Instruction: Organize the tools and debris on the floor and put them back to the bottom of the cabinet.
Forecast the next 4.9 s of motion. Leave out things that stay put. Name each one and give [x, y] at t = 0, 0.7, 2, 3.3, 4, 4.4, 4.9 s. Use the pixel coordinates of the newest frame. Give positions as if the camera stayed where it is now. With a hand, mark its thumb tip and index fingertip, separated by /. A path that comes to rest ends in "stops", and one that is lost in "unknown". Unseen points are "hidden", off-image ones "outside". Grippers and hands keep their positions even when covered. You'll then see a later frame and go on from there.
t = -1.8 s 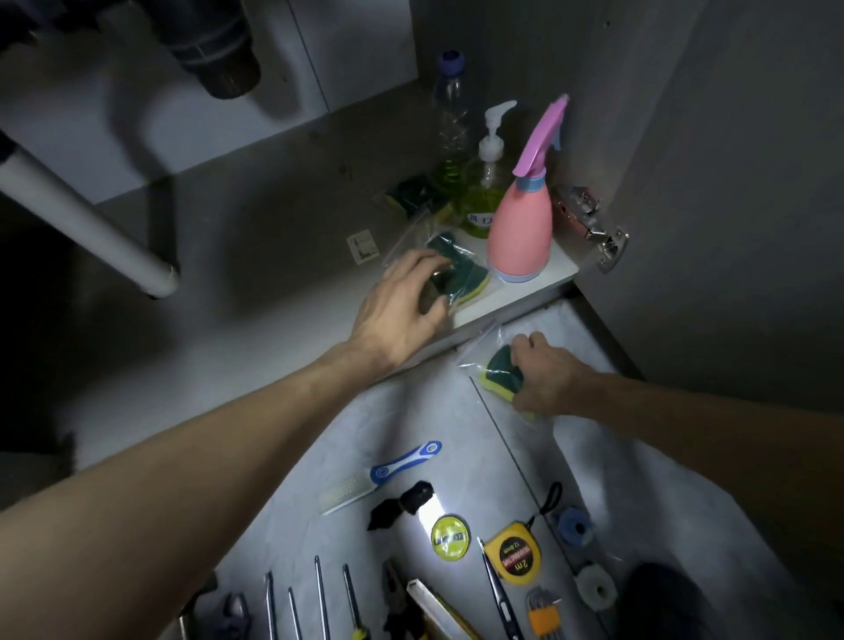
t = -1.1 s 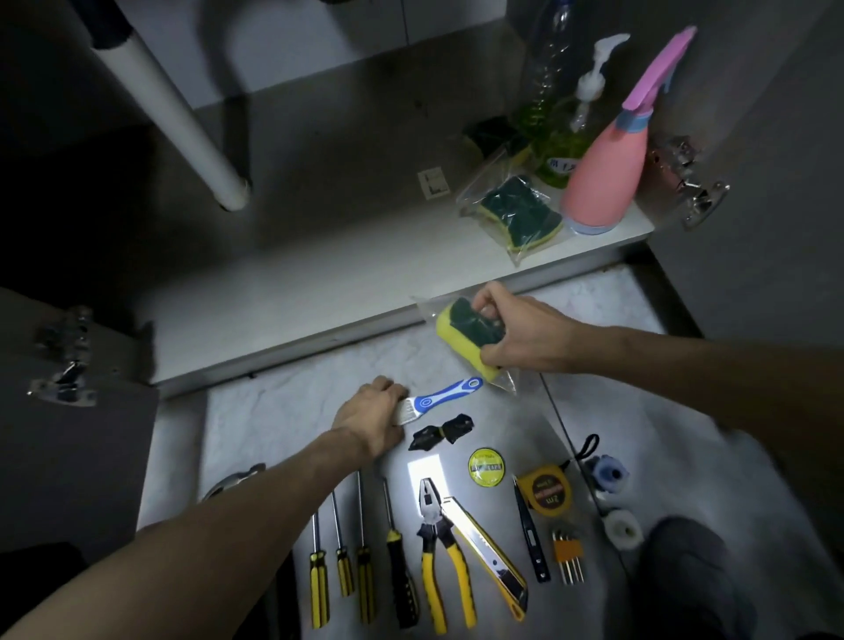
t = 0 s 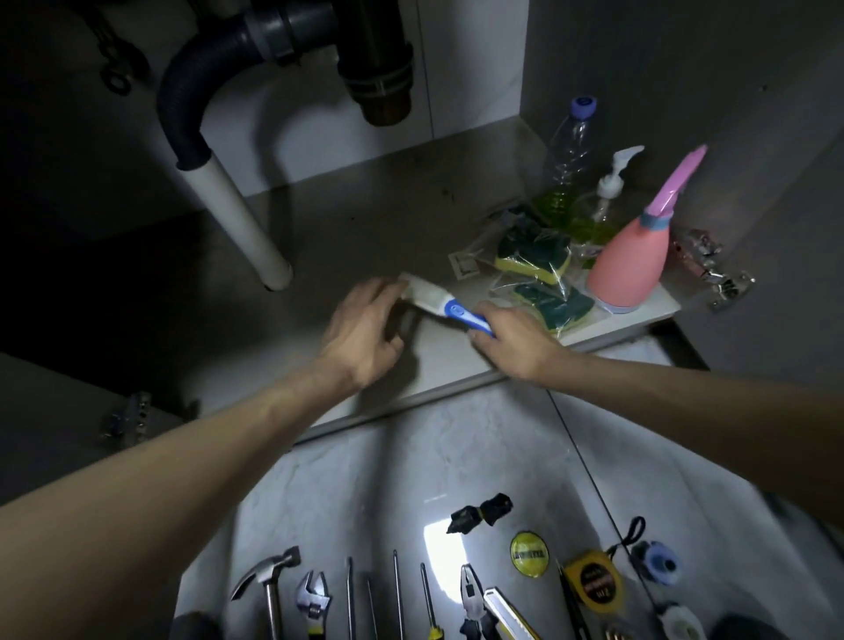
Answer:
blue and white scrub brush: [448, 306] [476, 301] stops
claw hammer: [273, 607] [273, 607] outside [242, 431] [246, 361] [240, 364] [231, 370]
adjustable wrench: [315, 618] [315, 618] [315, 618] [372, 485] [348, 346] [334, 356] [307, 359]
left hand: [397, 336]/[400, 289] [344, 501]/[347, 478] outside [243, 475]/[235, 469] [246, 386]/[237, 387] [239, 393]/[228, 404] [225, 425]/[221, 434]
right hand: [473, 329]/[476, 323] [475, 362]/[485, 336] outside [356, 519]/[355, 526] [331, 366]/[335, 352] [333, 388]/[332, 381] [294, 400]/[304, 383]

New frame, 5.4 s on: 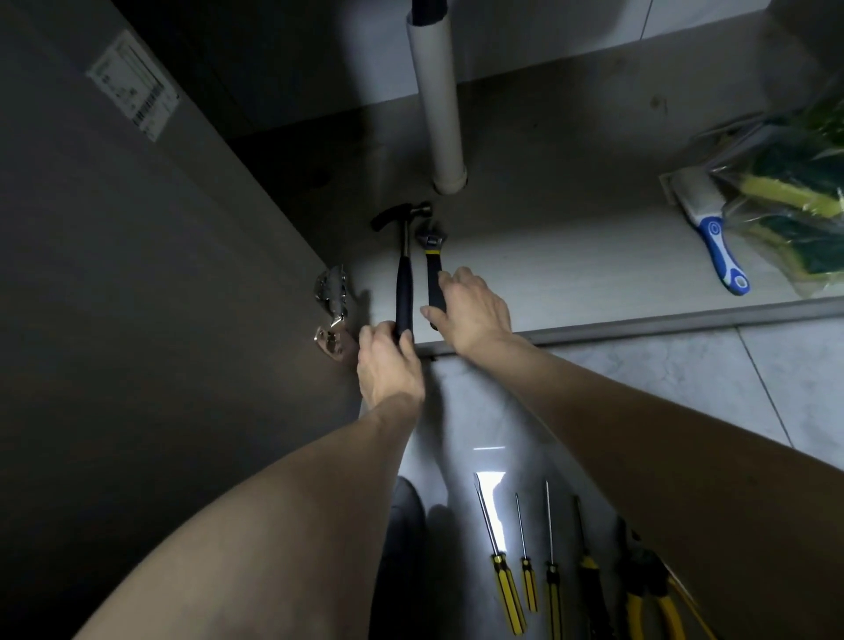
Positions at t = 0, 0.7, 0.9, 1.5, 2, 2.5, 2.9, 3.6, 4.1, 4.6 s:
yellow flathead screwdriver: [498, 558] [498, 558] [498, 559] [443, 500] [469, 282] [458, 273] [455, 273] [446, 257] stops
small yellow screwdriver: [525, 559] [525, 559] [525, 559] [524, 520] [537, 438] [519, 280] [483, 282] [469, 267] stops
yellow Phillips screwdriver: [551, 565] [551, 565] [551, 565] [551, 565] [551, 565] [551, 565] [551, 565] [551, 565] [564, 583] [542, 557]
left hand: [401, 332]/[394, 336] [500, 545]/[477, 546] [515, 595]/[494, 598] [454, 536]/[445, 550] [475, 306]/[465, 313] [466, 289]/[457, 292] [456, 284]/[448, 294] [464, 305]/[461, 312] [569, 579]/[546, 579] [539, 582]/[527, 581]
right hand: [425, 302]/[441, 280] [566, 546]/[575, 570] [598, 613]/[605, 630] [519, 576]/[521, 544] [532, 457]/[544, 429] [524, 285]/[535, 290] [483, 282]/[488, 280] [559, 306]/[556, 323] [625, 597]/[638, 601] [578, 613]/[599, 602]

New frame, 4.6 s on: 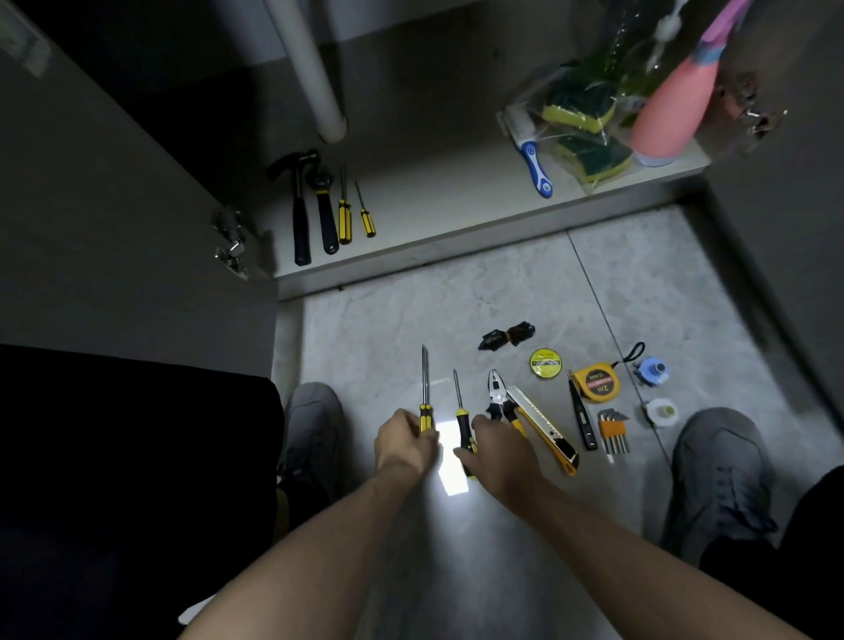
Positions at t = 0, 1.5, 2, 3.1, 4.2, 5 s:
yellow Phillips screwdriver: [426, 408] [384, 197] stops
black and yellow grip screwdriver: [463, 421] [452, 190] [432, 192] [393, 193] stops
yellow-handled pliers: [502, 409] [502, 409] [502, 409] [502, 409] [473, 298] [449, 187]
yellow and black utility knife: [543, 429] [543, 429] [543, 429] [543, 429] [515, 370] [513, 199]
left hand: [429, 430]/[420, 430] [396, 204]/[380, 209] [374, 189]/[371, 202] [447, 353]/[438, 366] [491, 323]/[469, 311] [466, 188]/[432, 164]
right hand: [457, 443]/[473, 435] [444, 194]/[466, 191] [424, 199]/[440, 187] [492, 300]/[493, 314] [512, 398]/[521, 393] [506, 219]/[520, 216]

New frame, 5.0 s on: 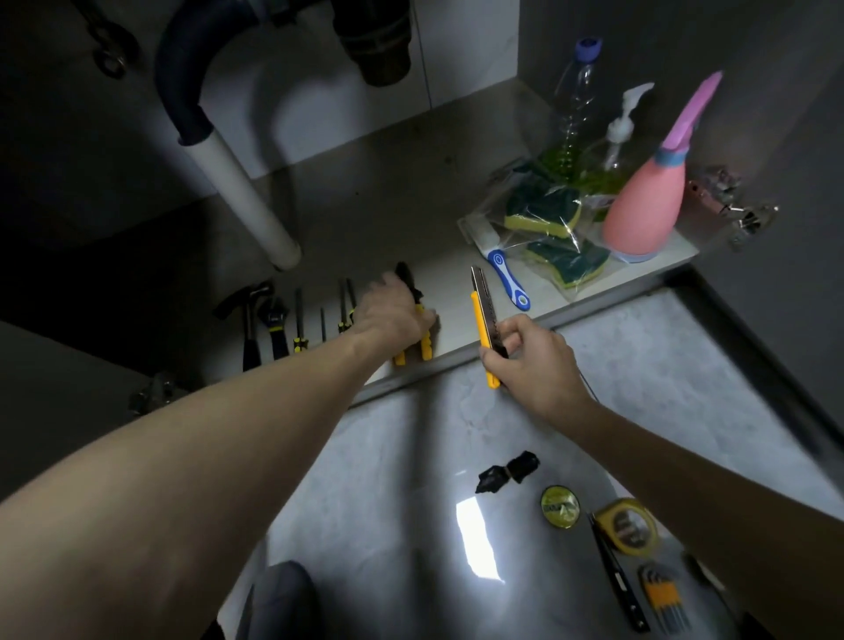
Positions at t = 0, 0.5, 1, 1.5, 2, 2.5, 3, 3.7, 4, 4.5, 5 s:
yellow flathead screwdriver: [299, 338] [299, 338] [299, 338] [299, 338] [287, 347] [276, 356] [279, 348] [288, 348] [287, 349] [287, 353] [284, 377]
yellow-handled pliers: [413, 310] [409, 307] [379, 312] [356, 318] [337, 321] [322, 322] [316, 316] [330, 315] stops
yellow and black utility knife: [485, 325] [452, 300] [427, 300] [409, 300] [385, 309] [359, 312] [346, 297] [348, 303] [348, 303] [361, 319] [381, 314]
left hand: [431, 311]/[391, 287] [438, 331]/[421, 311] [408, 332]/[388, 302] [384, 336]/[365, 311] [367, 335]/[346, 312] [262, 348]/[257, 350] [287, 349]/[273, 364] [288, 357]/[287, 367] [287, 364]/[284, 370] [286, 374]/[288, 384] [343, 342]/[329, 339]
right hand: [481, 348]/[497, 342] [458, 313]/[470, 307] [426, 311]/[440, 303] [407, 314]/[420, 306] [384, 322]/[398, 313] [350, 315]/[364, 310] [301, 353]/[310, 328] [331, 346]/[339, 337] [338, 342]/[336, 337] [373, 345]/[370, 325] [390, 342]/[391, 323]

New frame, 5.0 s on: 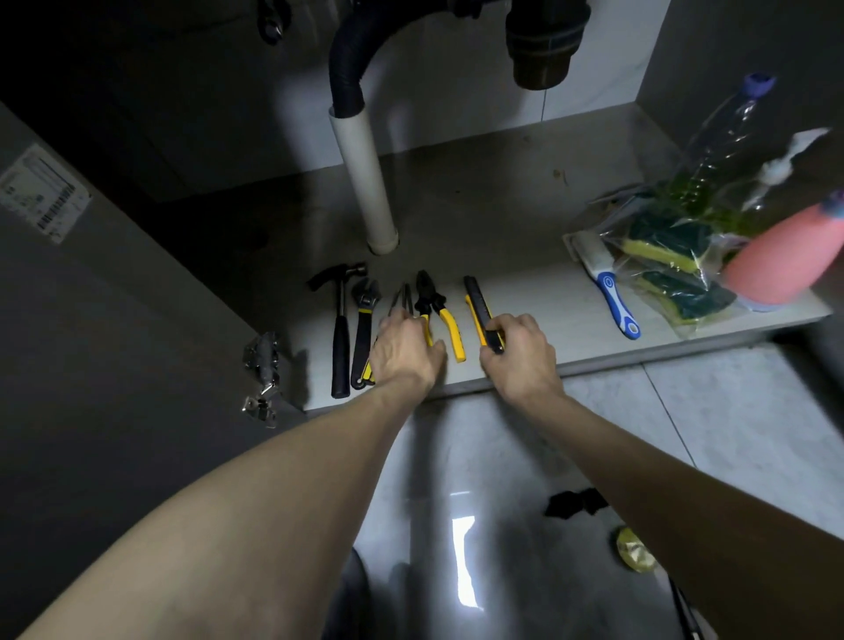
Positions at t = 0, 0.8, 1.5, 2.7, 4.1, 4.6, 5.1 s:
yellow flathead screwdriver: [373, 359] [378, 339] [384, 342] stops
black and yellow grip screwdriver: [408, 332] [408, 332] [408, 332] [408, 332] [415, 319] [415, 319] [424, 338]
left hand: [440, 336]/[423, 330] [369, 351]/[357, 364] [384, 363]/[378, 389] [381, 366]/[375, 378] [378, 364]/[376, 387] [364, 364]/[365, 389] [418, 414]/[408, 413]
right hand: [488, 345]/[489, 326] [460, 333]/[461, 317] [445, 346]/[443, 338] [432, 336]/[432, 320] [397, 377]/[392, 346] [398, 375]/[395, 339] [538, 451]/[525, 433]

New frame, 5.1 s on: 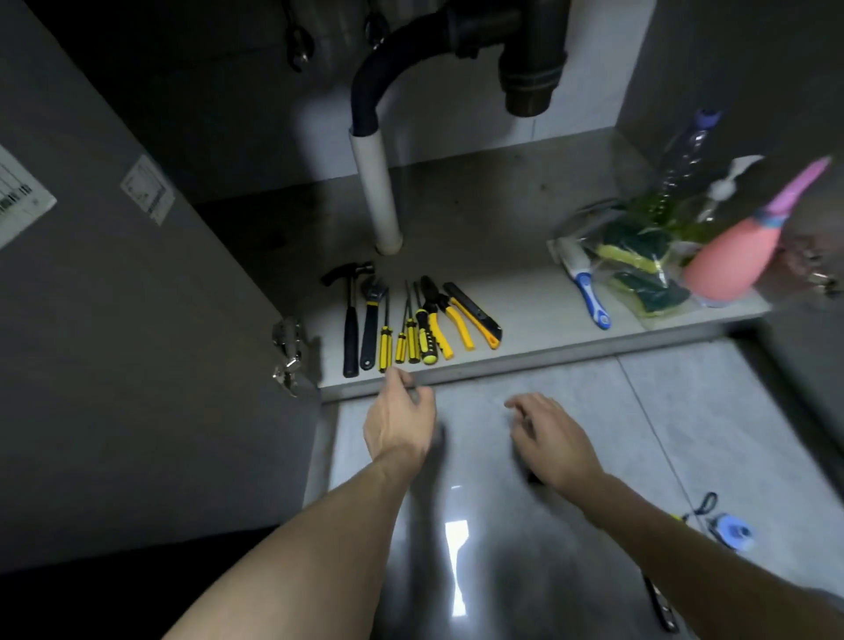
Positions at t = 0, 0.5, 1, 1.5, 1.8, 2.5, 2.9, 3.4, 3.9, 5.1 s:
yellow flathead screwdriver: [385, 331] [385, 331] [385, 331] [385, 331] [385, 331] [385, 331] [385, 331] [379, 343] [384, 291] [381, 319]
small yellow screwdriver: [402, 334] [402, 334] [402, 334] [402, 334] [402, 334] [402, 334] [402, 334] [391, 343] [394, 295] [392, 323]
yellow Phillips screwdriver: [411, 323] [411, 323] [411, 323] [411, 323] [411, 323] [411, 323] [411, 323] [403, 332] [404, 298] [402, 318]
black and yellow grip screwdriver: [423, 325] [423, 325] [423, 325] [423, 325] [423, 325] [423, 325] [423, 325] [416, 327] [412, 310] [422, 317]
yellow-handled pliers: [440, 313] [440, 313] [440, 313] [440, 313] [440, 313] [440, 313] [437, 312] [438, 310] [435, 305] [445, 287]
yellow and black utility knife: [473, 314] [473, 314] [473, 314] [473, 314] [473, 314] [473, 314] [470, 302] [461, 288] [457, 286] [440, 273]
yellow-labelled electrical tape roll: hidden [618, 518] [622, 513] [603, 426] [547, 291] [496, 278] stops
yellow tape measure: hidden [675, 541] [663, 535] [653, 493] [585, 341] [516, 309] [526, 312] stops
left hand: [418, 385]/[410, 385] [560, 528]/[555, 513] [609, 522]/[630, 496] [608, 444]/[600, 412] [556, 305]/[550, 284] [461, 279]/[456, 266] [432, 285]/[421, 278] [436, 280]/[428, 271] [420, 308]/[409, 312] [384, 319]/[375, 320]
right hand: [519, 419]/[508, 405] [680, 582]/[680, 586] [678, 571]/[672, 507] [646, 508]/[665, 485] [573, 356]/[597, 339] [487, 305]/[495, 291] [469, 320]/[483, 309] [446, 313]/[454, 301] [446, 318]/[451, 307] [424, 311]/[426, 311]

